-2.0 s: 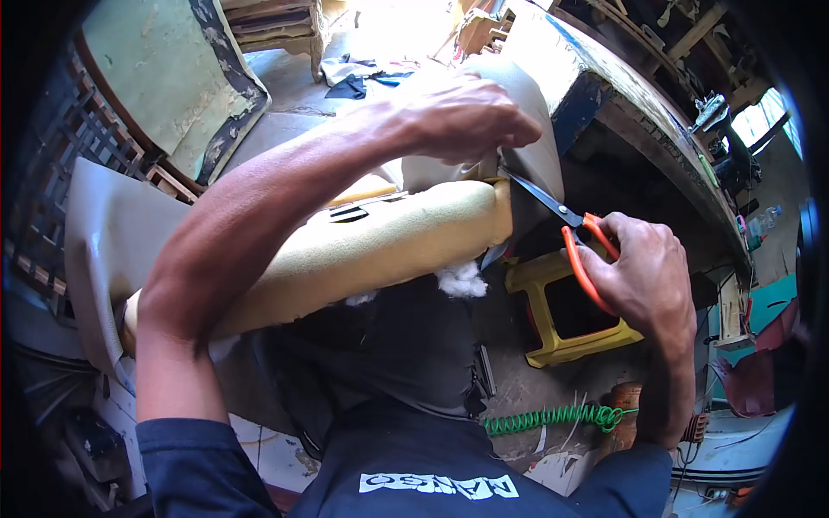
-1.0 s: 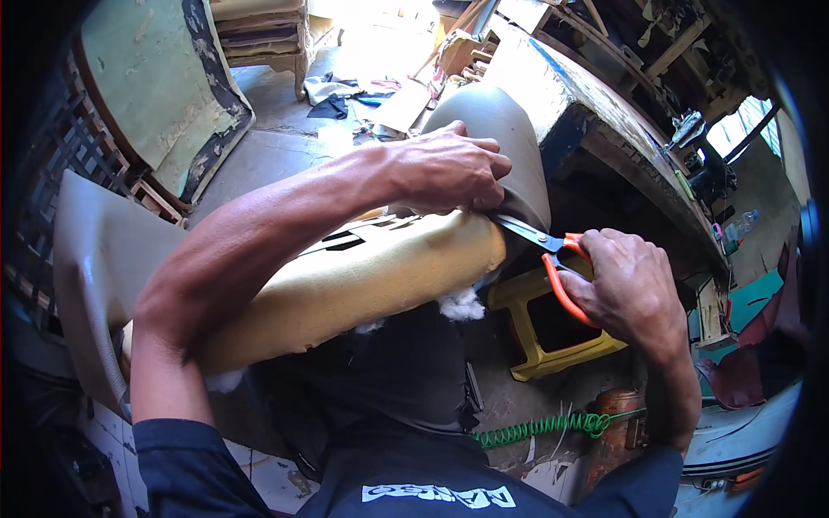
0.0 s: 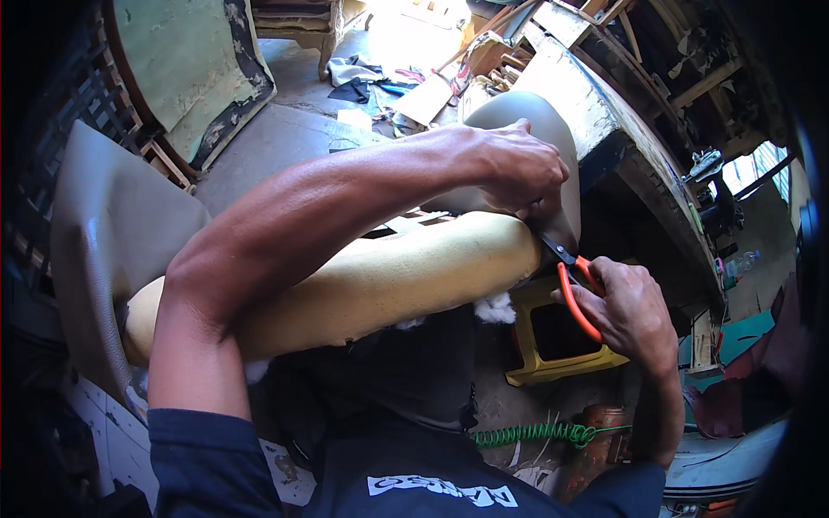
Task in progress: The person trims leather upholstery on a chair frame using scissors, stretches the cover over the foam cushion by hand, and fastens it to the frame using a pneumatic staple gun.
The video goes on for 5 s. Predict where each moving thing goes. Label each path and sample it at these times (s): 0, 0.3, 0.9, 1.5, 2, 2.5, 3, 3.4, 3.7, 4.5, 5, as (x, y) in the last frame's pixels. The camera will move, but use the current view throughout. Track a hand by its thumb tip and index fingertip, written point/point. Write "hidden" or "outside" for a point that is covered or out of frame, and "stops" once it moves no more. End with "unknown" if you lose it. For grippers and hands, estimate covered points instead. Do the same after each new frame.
orange-handled scissors: (571, 267) (573, 270) (515, 392) (478, 418) stops
wooden chair frame with foam and webbing: (369, 278) (372, 282) (377, 287) (408, 285) (409, 280) (422, 265) (339, 192) (327, 188) (327, 196) (350, 218) (365, 270)
grey-brown leather cover: (531, 136) (537, 139) (537, 153) (546, 166) (547, 170) (547, 183) (471, 181) (461, 178) (463, 185) (501, 198) (535, 214)
left hand: (519, 210)/(523, 212) (529, 212)/(528, 219) (537, 214)/(534, 185) (507, 234)/(516, 228) (503, 246)/(510, 233) (483, 241)/(507, 238) (415, 257)/(429, 243) (402, 261)/(423, 233) (401, 268)/(424, 240) (432, 273)/(450, 243) (457, 301)/(502, 278)
right hand: (567, 287)/(600, 288) (571, 289)/(607, 293) (510, 383)/(519, 389) (524, 251)/(537, 217) (541, 275)/(540, 253) (535, 282)/(532, 261) (459, 275)/(445, 257) (451, 283)/(436, 261) (455, 295)/(438, 275) (473, 312)/(462, 292) (513, 336)/(506, 310)

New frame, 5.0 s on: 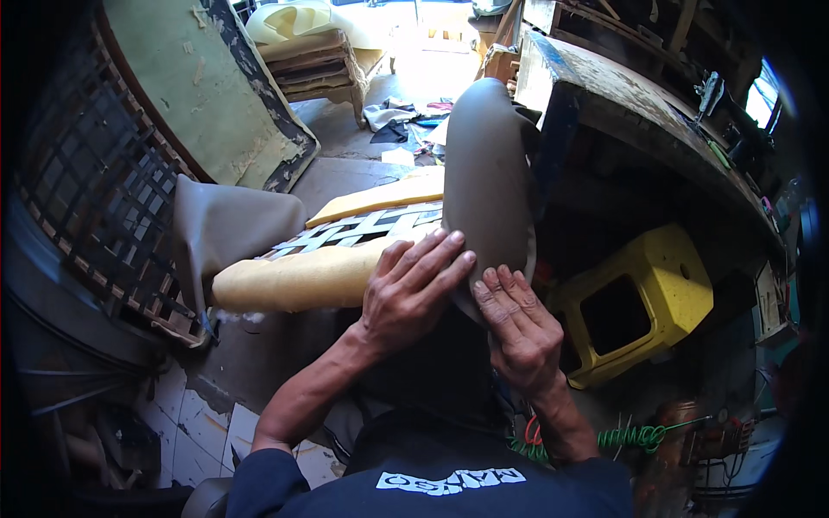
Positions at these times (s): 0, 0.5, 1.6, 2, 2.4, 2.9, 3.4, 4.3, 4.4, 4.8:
wooden chair frame with foam and webbing: (350, 259) (344, 253) (362, 236) (363, 239) (348, 242) (349, 230) (337, 162) (401, 154) (402, 148) (379, 133)
grey-brown leather cover: (490, 188) (477, 189) (494, 197) (491, 193) (474, 189) (471, 148) (447, 68) (509, 97) (508, 93) (509, 102)
left hand: (443, 282)/(469, 251) (408, 292)/(439, 270) (465, 288)/(456, 192) (460, 271)/(456, 190) (446, 265)/(440, 183) (419, 229)/(405, 122) (420, 91)/(394, 72) (486, 119)/(464, 65) (483, 117)/(461, 70) (481, 112)/(471, 84)
right hand: (502, 308)/(479, 280) (489, 321)/(469, 293) (483, 304)/(473, 289) (479, 284)/(472, 271) (486, 315)/(479, 293) (492, 366)/(500, 353) (485, 166)/(501, 138) (502, 127)/(504, 119) (507, 120)/(504, 113) (505, 122)/(489, 114)

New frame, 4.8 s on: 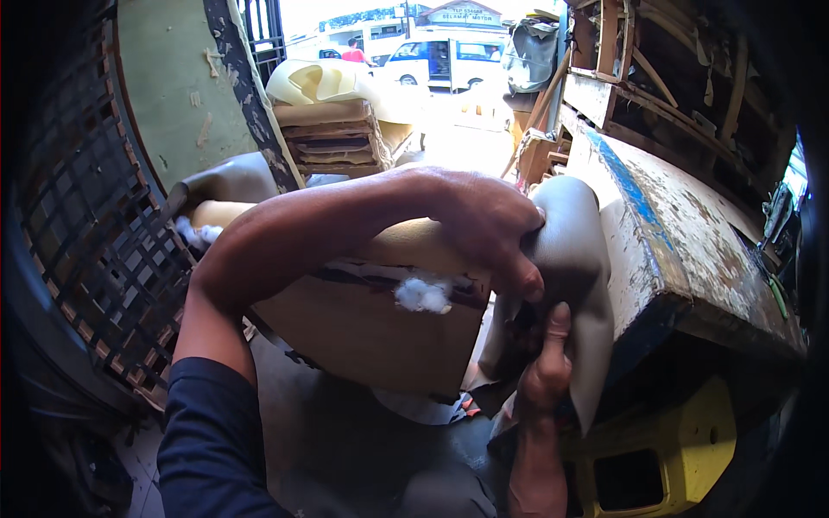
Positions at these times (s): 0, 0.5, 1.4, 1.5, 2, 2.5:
wooden chair frame with foam and webbing: (376, 298) (351, 267) (346, 272) (346, 272) (349, 283) (348, 276)
grey-brown leather cover: (566, 265) (532, 283) (533, 269) (540, 266) stops
left hand: (527, 290)/(515, 223) (489, 296)/(542, 258) (485, 294)/(490, 299) (488, 294)/(497, 295) (474, 300)/(492, 300) (477, 299)/(509, 293)
right hand: (557, 302)/(534, 274) (509, 283)/(516, 244) (471, 413)/(472, 417) (494, 460)/(498, 459) outside/(524, 511) (498, 471)/(503, 461)

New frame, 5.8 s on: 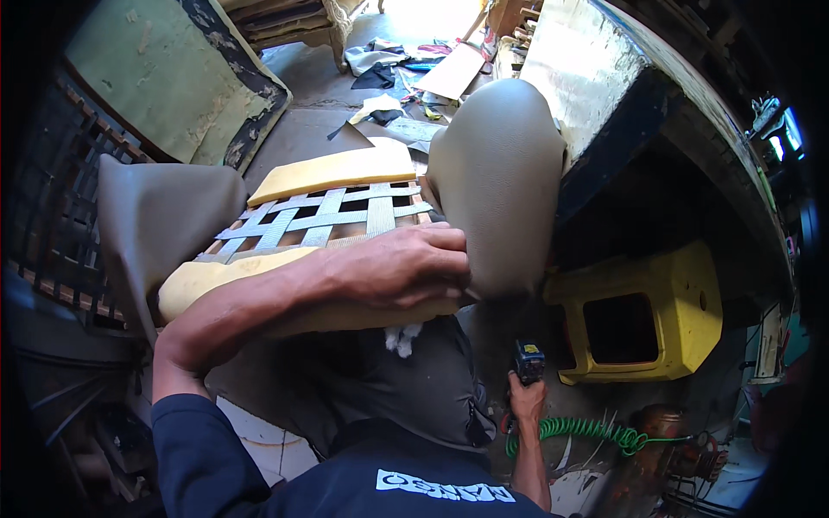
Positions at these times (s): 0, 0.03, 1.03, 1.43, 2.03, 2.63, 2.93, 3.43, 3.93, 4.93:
blue pneumatic staple gun: (527, 363) (525, 362) (500, 361) (502, 343) (484, 220) (513, 235) (554, 365) (497, 421) (545, 406) hidden
wooden chair frame with foam and webbing: (337, 240) (334, 241) (319, 254) (313, 252) (299, 255) (299, 246) (312, 249) (348, 259) (341, 262) (267, 193)
grey-brown leather cover: (503, 188) (500, 187) (488, 189) (480, 186) (453, 155) (466, 152) (486, 188) (495, 194) (487, 203) (310, 189)
left hand: (450, 293)/(455, 279) (448, 299)/(460, 285) (412, 310)/(429, 293) (416, 314)/(432, 297) (413, 312)/(436, 289) (416, 306)/(423, 291) (443, 254)/(442, 222) (477, 288)/(439, 208) (444, 295)/(434, 201) (164, 240)/(201, 153)
right hand: (514, 369)/(515, 380) (512, 368)/(514, 379) (488, 373)/(506, 323) (493, 369)/(501, 320) (496, 256)/(495, 245) (531, 278)/(523, 258) (541, 379)/(547, 368) (504, 395)/(515, 391) (510, 287)/(504, 273) (369, 323)/(353, 242)

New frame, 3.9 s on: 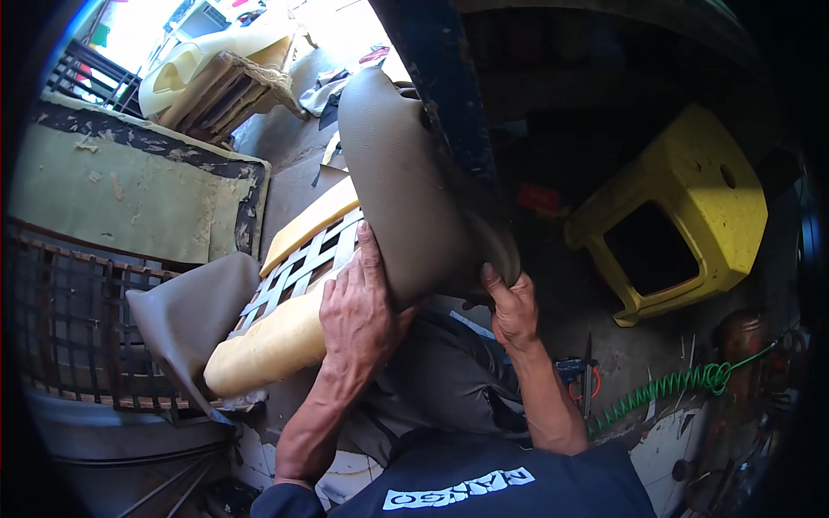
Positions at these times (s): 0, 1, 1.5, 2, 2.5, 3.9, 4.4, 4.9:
wooden chair frame with foam and webbing: (304, 304) (222, 279) (187, 284) (200, 231) (213, 209) (198, 236) (205, 238) (216, 224)
grey-brown leather cover: (414, 194) (242, 265) (231, 265) (270, 166) (284, 145) (257, 173) (264, 167) (278, 149)
left hand: (420, 296)/(354, 221) (179, 335)/(175, 271) (179, 276)/(157, 232) (206, 209)/(258, 216) (266, 200)/(282, 217) (251, 194)/(301, 232) (252, 227)/(294, 254) (261, 227)/(300, 254)
right hand: (486, 262)/(479, 249) (338, 348)/(298, 287) (292, 399)/(287, 365) (213, 79)/(257, 87) (222, 61)/(271, 74) (214, 172)/(170, 173) (304, 206)/(278, 148) (575, 338)/(588, 329)

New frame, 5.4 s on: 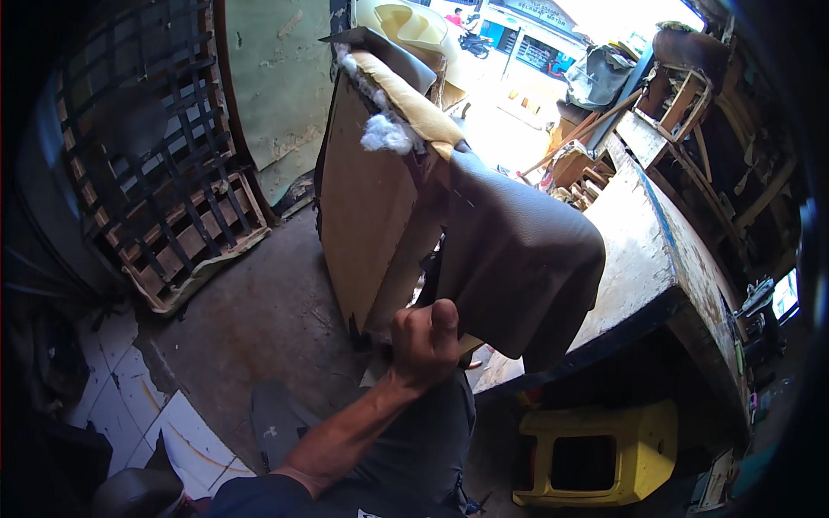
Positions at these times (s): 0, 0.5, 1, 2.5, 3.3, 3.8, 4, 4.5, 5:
blue pneumatic staple gun: hidden (740, 410) (583, 231) (592, 248) (639, 295) (594, 374) (573, 388) (548, 368) (551, 361)
grey-brown leather cover: (518, 259) (536, 254) (535, 254) (540, 247) (536, 266) (527, 258) (521, 253) (507, 248) (507, 252)
left hand: (465, 294)/(453, 324) (488, 278)/(487, 321) (499, 278)/(495, 319) (512, 278)/(508, 318) (519, 306)/(487, 319) (509, 305)/(474, 316) (494, 304)/(469, 303) (474, 304)/(451, 308) (473, 303)/(457, 305)
right hand: (466, 489)/(469, 491) (734, 421)/(724, 387) (601, 240)/(527, 181) (609, 253)/(558, 207) (662, 312)/(624, 225) (621, 364)/(618, 312) (581, 374)/(588, 326) (487, 381)/(501, 358) (488, 375)/(484, 379)

